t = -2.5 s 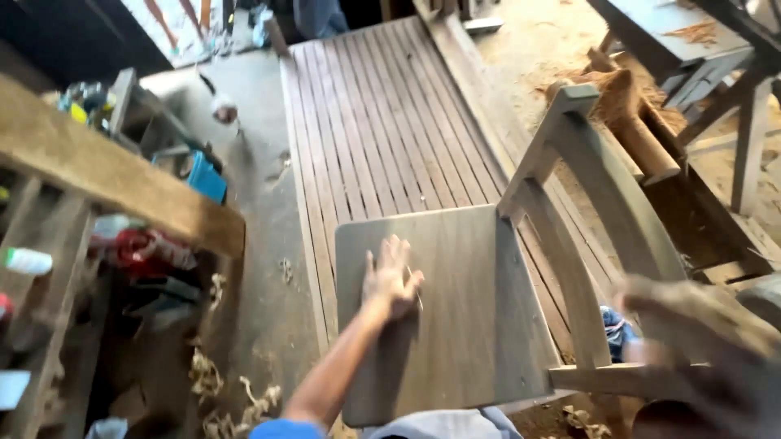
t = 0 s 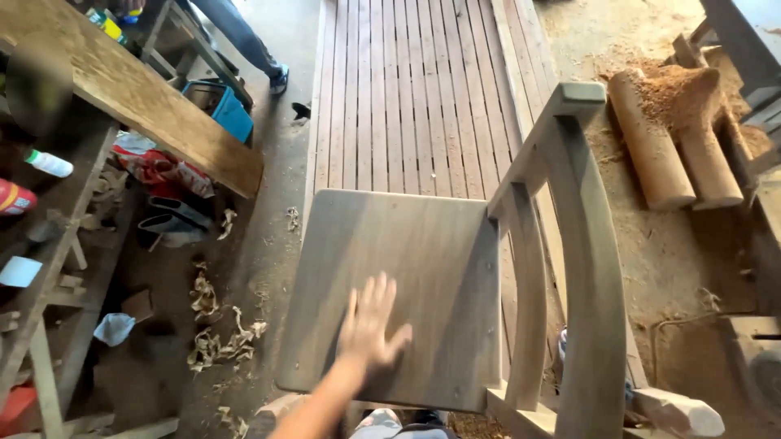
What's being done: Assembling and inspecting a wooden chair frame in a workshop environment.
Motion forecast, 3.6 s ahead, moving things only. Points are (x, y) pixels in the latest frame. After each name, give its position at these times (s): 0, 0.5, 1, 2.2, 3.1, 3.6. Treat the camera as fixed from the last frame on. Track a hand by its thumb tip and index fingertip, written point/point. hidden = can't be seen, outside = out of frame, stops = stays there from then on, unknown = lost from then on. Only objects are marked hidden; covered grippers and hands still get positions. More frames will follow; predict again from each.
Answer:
small reddish-brown sanding pad: hidden hidden (357, 305) hidden (444, 278) (451, 299)
left hand: (408, 322)/(390, 277) (394, 250)/(374, 219) (336, 288)/(299, 261) (230, 355)/(238, 349) (356, 260)/(346, 227) (401, 316)/(406, 287)

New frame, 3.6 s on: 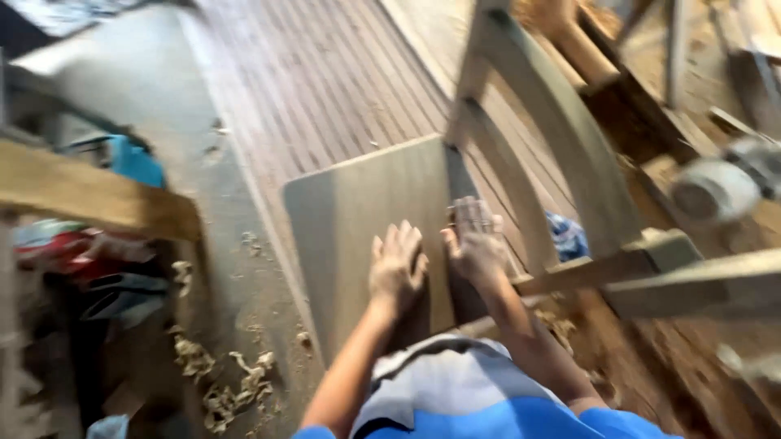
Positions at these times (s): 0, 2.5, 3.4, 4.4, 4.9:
small reddish-brown sanding pad: (459, 221) hidden hidden (464, 296) hidden
left hand: (421, 256)/(415, 229) (297, 370)/(294, 360) (294, 383)/(293, 373) (433, 270)/(430, 232) (263, 434)/(249, 430)
right hand: (442, 235)/(459, 205) (323, 314)/(314, 278) (292, 207)/(290, 180) (451, 291)/(461, 259) (335, 210)/(335, 180)

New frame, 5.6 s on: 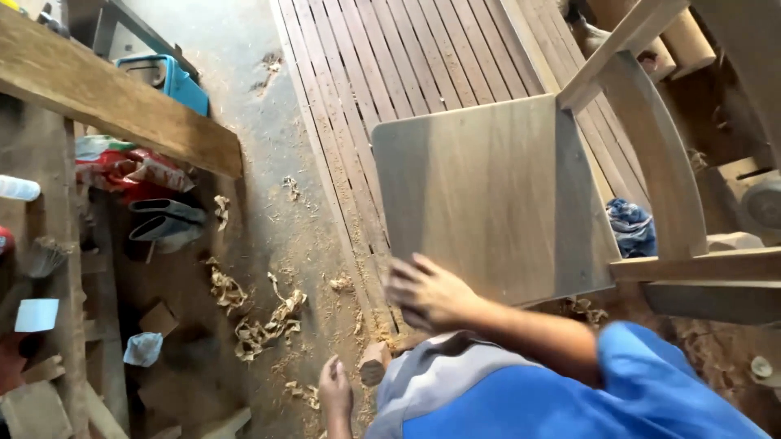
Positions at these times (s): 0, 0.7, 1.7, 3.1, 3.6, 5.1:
left hand: (340, 364)/(340, 355) (398, 186)/(380, 163) (419, 254)/(374, 233) (426, 246)/(392, 223) (366, 311)/(383, 300) (344, 372)/(359, 382)
right hand: (407, 303)/(384, 279) (510, 317)/(512, 281) (515, 155)/(526, 127) (515, 164)/(543, 131) (416, 243)/(417, 200) (378, 187)/(386, 152)

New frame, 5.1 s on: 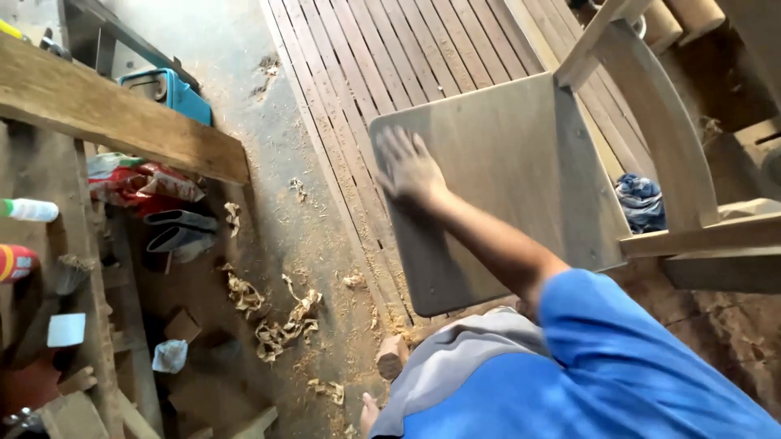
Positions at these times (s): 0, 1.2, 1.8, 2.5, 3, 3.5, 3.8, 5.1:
small reddish-brown sanding pad: hidden hidden hidden (516, 162) (562, 123) (606, 149) (618, 259) outside
left hand: (359, 370)/(375, 379) (377, 374)/(385, 393) (375, 338)/(375, 347) (419, 217)/(375, 198) (423, 214)/(390, 196) (448, 198)/(413, 175) (482, 158)/(449, 128) (488, 254)/(461, 233)
right hand: (374, 184)/(379, 149) (422, 155)/(432, 120) (438, 133)/(452, 99) (483, 190)/(496, 153) (526, 143)/(546, 112) (563, 164)/(601, 134) (584, 283)/(599, 251) outside

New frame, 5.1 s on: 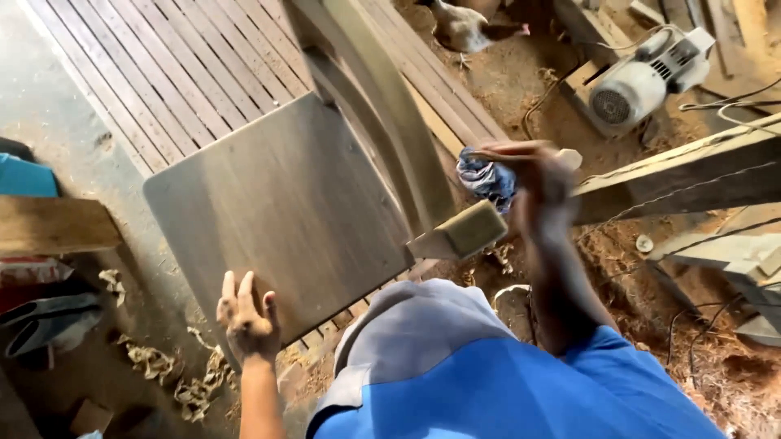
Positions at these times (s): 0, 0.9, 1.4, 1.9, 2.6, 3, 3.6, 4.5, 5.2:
wooden chair: (336, 201) (336, 201) (336, 201) (336, 201) (324, 175) (278, 119) (323, 192) (316, 202) (325, 198)
small reddish-brown sanding pad: (506, 155) (521, 307) (433, 137) (387, 48) hidden hidden hidden (404, 293) (427, 240)
left hand: (269, 294)/(251, 275) (248, 289)/(211, 275) (201, 310)/(190, 308) (171, 305)/(188, 299) (140, 200)/(164, 228) (156, 198)/(139, 203) (231, 266)/(203, 264) (281, 246)/(264, 213) (246, 196)/(231, 188)
right hand: (523, 160)/(486, 167) (581, 372)/(518, 316) (286, 249)/(284, 217) (368, 42)/(380, 43) (307, 67)/(325, 41) (350, 108)/(357, 111) (414, 223)/(419, 220) (380, 298)/(402, 271) (411, 237)/(427, 212)

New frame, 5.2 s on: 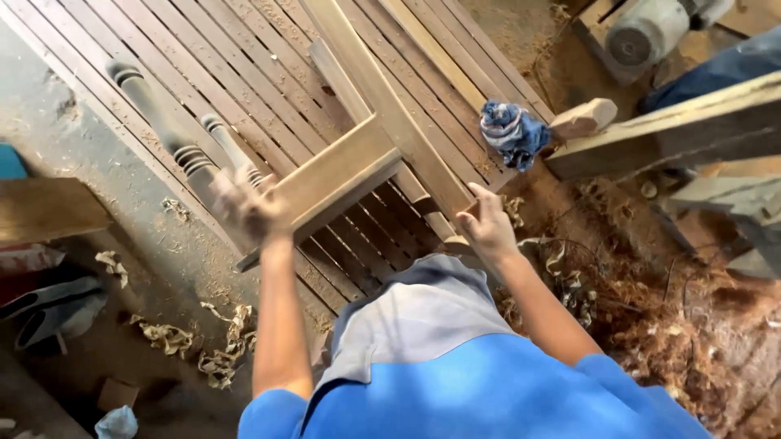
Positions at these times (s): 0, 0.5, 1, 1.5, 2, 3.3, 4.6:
small reddish-brown sanding pad: (472, 212) hidden hidden hidden hidden (410, 109) hidden
left hand: (271, 175)/(253, 166) (224, 216)/(207, 217) (228, 219)/(221, 226) stops
right hand: (456, 211)/(470, 182) (381, 105)/(390, 75) (350, 53)/(359, 31) (411, 131)/(403, 115) (460, 202)/(459, 181) (391, 112)/(414, 77) (424, 169)/(433, 145)

